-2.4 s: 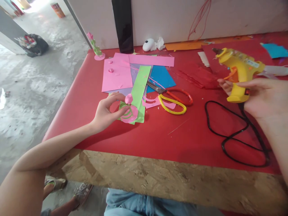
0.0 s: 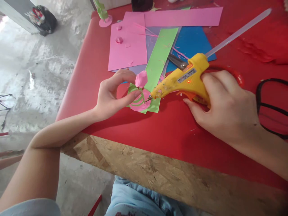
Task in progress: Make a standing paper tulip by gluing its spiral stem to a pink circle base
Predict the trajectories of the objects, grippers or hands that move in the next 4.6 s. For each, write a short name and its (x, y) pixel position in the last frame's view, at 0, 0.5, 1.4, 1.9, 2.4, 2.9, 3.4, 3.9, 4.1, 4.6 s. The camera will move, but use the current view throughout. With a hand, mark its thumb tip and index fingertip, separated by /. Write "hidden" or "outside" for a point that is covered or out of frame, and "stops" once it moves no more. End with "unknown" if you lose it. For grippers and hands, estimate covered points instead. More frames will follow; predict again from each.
yellow hot glue gun: (189, 79) (186, 79) (188, 77) (185, 78) (186, 79) (187, 79) (199, 70) (272, 30) outside outside
right hand: (185, 97)/(196, 75) (186, 97)/(192, 76) (185, 96)/(193, 74) (182, 97)/(191, 75) (183, 99)/(193, 74) (186, 98)/(193, 74) (185, 96)/(203, 76) (231, 61)/(274, 53) (256, 53)/outside unknown

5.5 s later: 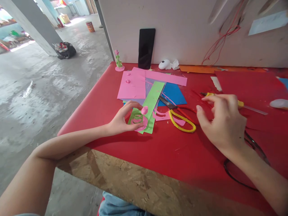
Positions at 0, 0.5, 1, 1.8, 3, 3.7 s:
paper tulip with spiral stem and pink base: (140, 119) (140, 119) (139, 119) (140, 121) (135, 111) (131, 106)
left hand: (142, 123)/(142, 110) (135, 134)/(135, 110) (135, 133)/(133, 106) (132, 128)/(134, 108) (131, 126)/(130, 104) (128, 122)/(126, 101)
right hand: (197, 107)/(201, 100) (153, 126)/(150, 114) (144, 129)/(138, 112) (143, 129)/(138, 111) (137, 120)/(136, 107) (131, 114)/(133, 102)

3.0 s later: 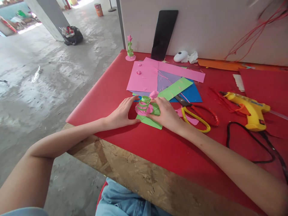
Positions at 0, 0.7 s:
paper tulip with spiral stem and pink base: (145, 105) (142, 99)
right hand: (146, 114)/(147, 100) (140, 108)/(143, 95)

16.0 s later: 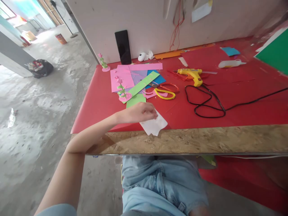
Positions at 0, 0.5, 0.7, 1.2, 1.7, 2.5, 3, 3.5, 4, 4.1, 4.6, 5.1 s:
single white tissue sheet: (153, 124) (158, 117) (158, 117) (165, 124) (158, 107) (160, 108) (170, 112) (163, 103) (189, 96) (186, 97) (193, 121) (231, 123)
left hand: (154, 114)/(155, 119) (149, 114)/(159, 112) (148, 114)/(159, 112) (157, 120)/(168, 117) (155, 102)/(156, 102) (150, 103)/(158, 94) (170, 133)/(163, 122) (162, 115)/(158, 118) (151, 89)/(154, 100) (144, 87)/(154, 93) (169, 114)/(142, 122) (167, 138)/(159, 137)

